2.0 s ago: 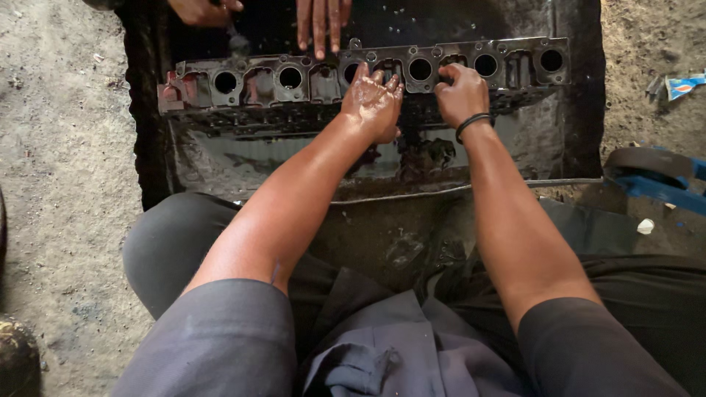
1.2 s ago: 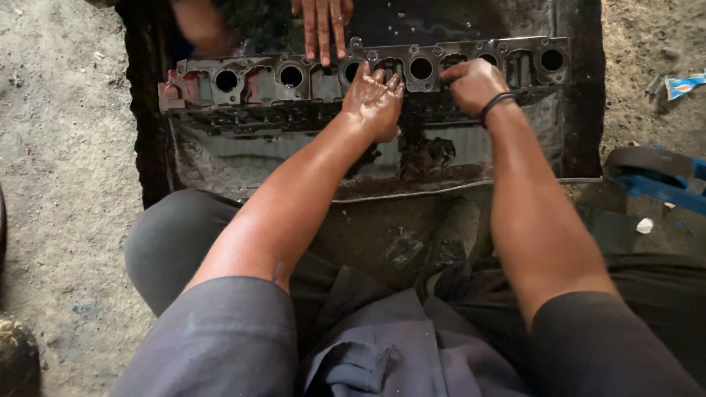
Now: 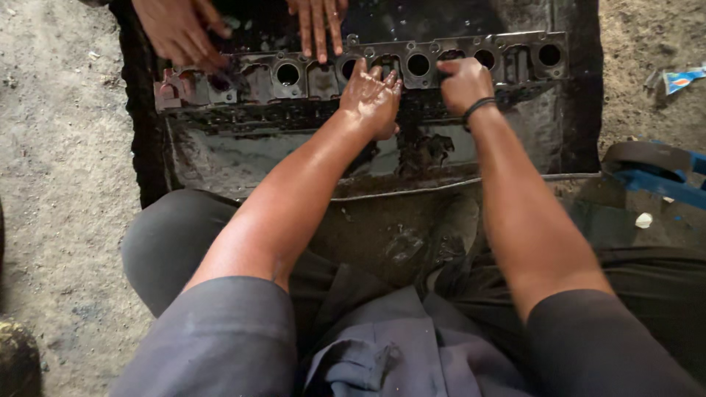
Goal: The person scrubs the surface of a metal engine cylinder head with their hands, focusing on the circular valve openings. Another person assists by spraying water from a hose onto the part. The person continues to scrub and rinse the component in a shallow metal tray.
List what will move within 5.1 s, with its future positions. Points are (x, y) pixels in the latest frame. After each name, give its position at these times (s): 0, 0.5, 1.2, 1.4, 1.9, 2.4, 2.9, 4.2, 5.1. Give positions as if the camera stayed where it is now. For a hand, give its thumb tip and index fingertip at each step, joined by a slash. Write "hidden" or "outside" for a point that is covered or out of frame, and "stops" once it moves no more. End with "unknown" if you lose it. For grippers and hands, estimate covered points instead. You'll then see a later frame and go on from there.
right hand: (451, 78)/(439, 59) (460, 90)/(443, 84) (461, 90)/(439, 81) (451, 85)/(439, 68) (455, 83)/(445, 76) (447, 78)/(438, 61) (462, 71)/(450, 65) (460, 91)/(448, 83) (455, 83)/(438, 79)

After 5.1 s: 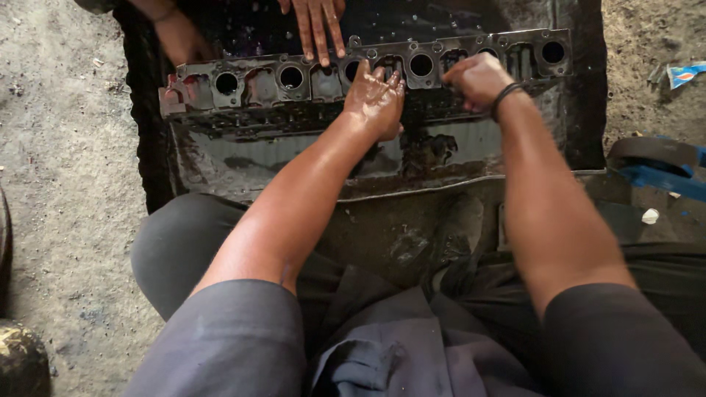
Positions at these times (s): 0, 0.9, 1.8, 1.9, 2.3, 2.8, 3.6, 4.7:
right hand: (457, 82)/(441, 79) (452, 78)/(443, 65) (457, 79)/(446, 64) (452, 79)/(441, 69) (457, 84)/(445, 78) (449, 79)/(443, 71) (449, 76)/(440, 76) (457, 81)/(446, 81)

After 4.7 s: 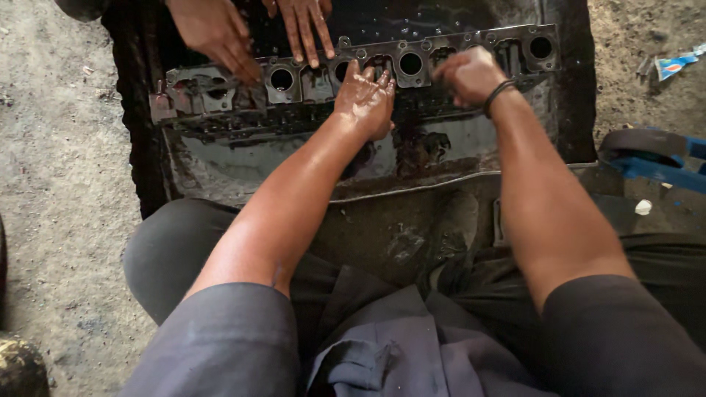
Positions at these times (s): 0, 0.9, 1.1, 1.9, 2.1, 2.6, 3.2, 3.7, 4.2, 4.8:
right hand: (452, 78)/(441, 78) (453, 93)/(442, 75) (451, 75)/(441, 65) (446, 72)/(438, 65) (451, 71)/(441, 66) (452, 86)/(446, 82) (452, 74)/(439, 68) (455, 76)/(441, 76) (445, 77)/(438, 63) (455, 93)/(444, 80)

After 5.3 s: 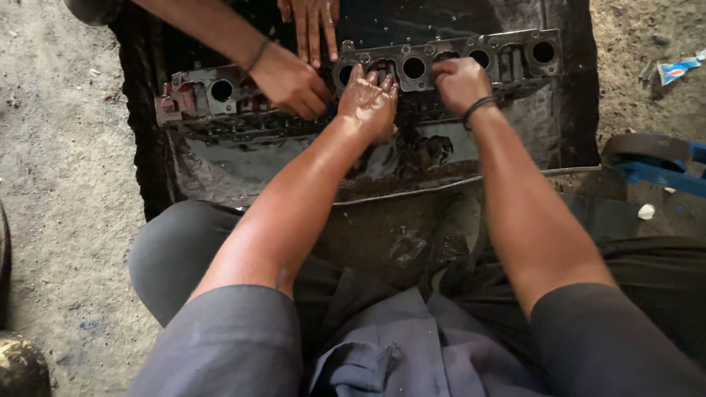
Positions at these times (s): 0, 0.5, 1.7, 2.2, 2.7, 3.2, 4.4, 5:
right hand: (443, 77)/(437, 68) (453, 86)/(444, 81) (441, 80)/(434, 69) (455, 96)/(443, 88) (444, 80)/(441, 66) (438, 84)/(435, 82) (451, 84)/(443, 76) (439, 85)/(430, 85)

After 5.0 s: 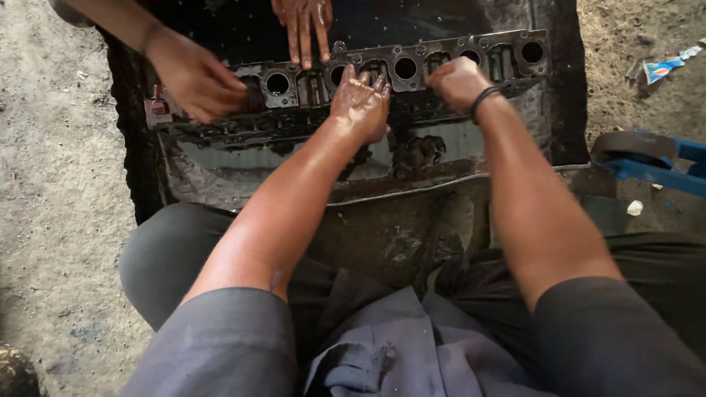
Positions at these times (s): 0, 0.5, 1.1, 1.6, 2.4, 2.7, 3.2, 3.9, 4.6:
small dark scouring pad: (433, 73) (433, 72) (433, 72) (433, 72) (430, 77) (431, 72) (426, 63) (418, 50) (416, 48)
right hand: (431, 82)/(422, 81) (442, 76)/(431, 65) (444, 85)/(431, 78) (433, 77)/(429, 60) (443, 86)/(426, 75) (438, 76)/(427, 58) (443, 88)/(430, 84) (432, 55)/(422, 40) (424, 48)/(429, 46)

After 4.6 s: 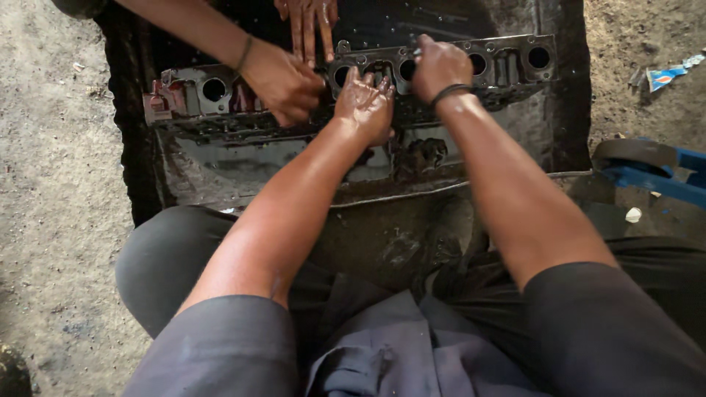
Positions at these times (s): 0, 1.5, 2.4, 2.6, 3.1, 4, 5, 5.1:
small dark scouring pad: (418, 53) (506, 46) (419, 67) (453, 56) (412, 67) (495, 46) (403, 66) (435, 56)
right hand: (425, 53)/(430, 51) (502, 51)/(515, 46) (424, 69)/(425, 58) (457, 62)/(461, 48) (423, 68)/(415, 54) (496, 51)/(501, 46) (413, 71)/(406, 59) (446, 58)/(445, 49)

